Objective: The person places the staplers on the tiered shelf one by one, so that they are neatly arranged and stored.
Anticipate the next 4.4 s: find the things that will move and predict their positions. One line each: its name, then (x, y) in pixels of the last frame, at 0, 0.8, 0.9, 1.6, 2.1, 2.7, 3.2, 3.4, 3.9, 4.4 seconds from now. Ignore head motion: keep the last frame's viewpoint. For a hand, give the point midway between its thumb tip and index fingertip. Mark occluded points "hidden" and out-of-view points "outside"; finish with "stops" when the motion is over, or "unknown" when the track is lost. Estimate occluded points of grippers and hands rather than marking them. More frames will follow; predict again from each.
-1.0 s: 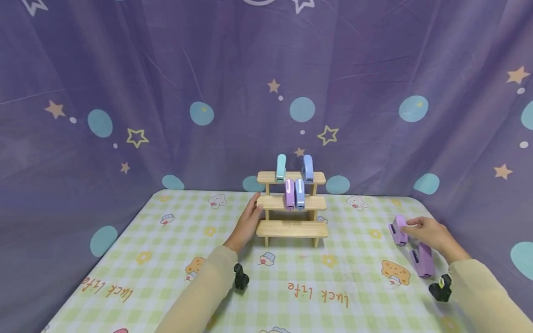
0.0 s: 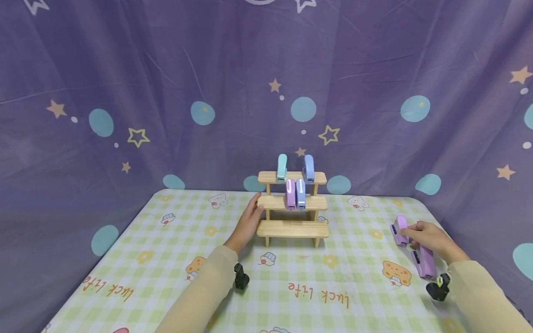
purple stapler: (401, 230) (401, 228) (401, 227) (376, 224) (350, 225) (316, 228) (293, 229) (287, 228) (280, 224) (280, 222)
right hand: (398, 232) (399, 226) (398, 225) (372, 225) (347, 227) (313, 230) (290, 231) (283, 231) (276, 227) (274, 225)

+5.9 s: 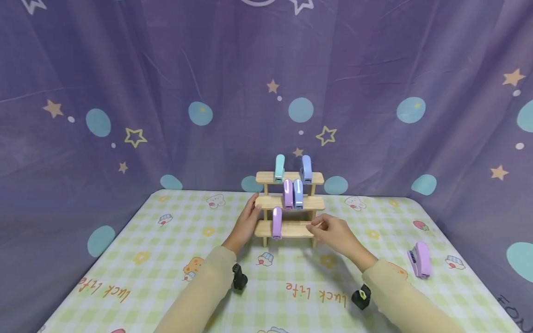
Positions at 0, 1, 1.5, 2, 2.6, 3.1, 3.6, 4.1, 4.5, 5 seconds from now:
purple stapler: (421, 260) (421, 260) (421, 260) (423, 260) (421, 259) (421, 260) (408, 253) (385, 241) (355, 231) (326, 226)
right hand: (304, 226) (381, 233) (412, 238) (417, 250) (416, 260) (416, 259) (405, 253) (378, 242) (347, 232) (320, 227)

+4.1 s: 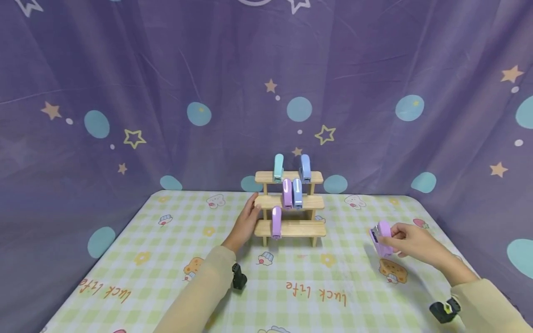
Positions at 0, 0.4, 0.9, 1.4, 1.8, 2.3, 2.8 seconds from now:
purple stapler: (382, 240) (351, 229) (324, 225) (310, 223) stops
right hand: (378, 240) (347, 231) (319, 227) (306, 226) stops

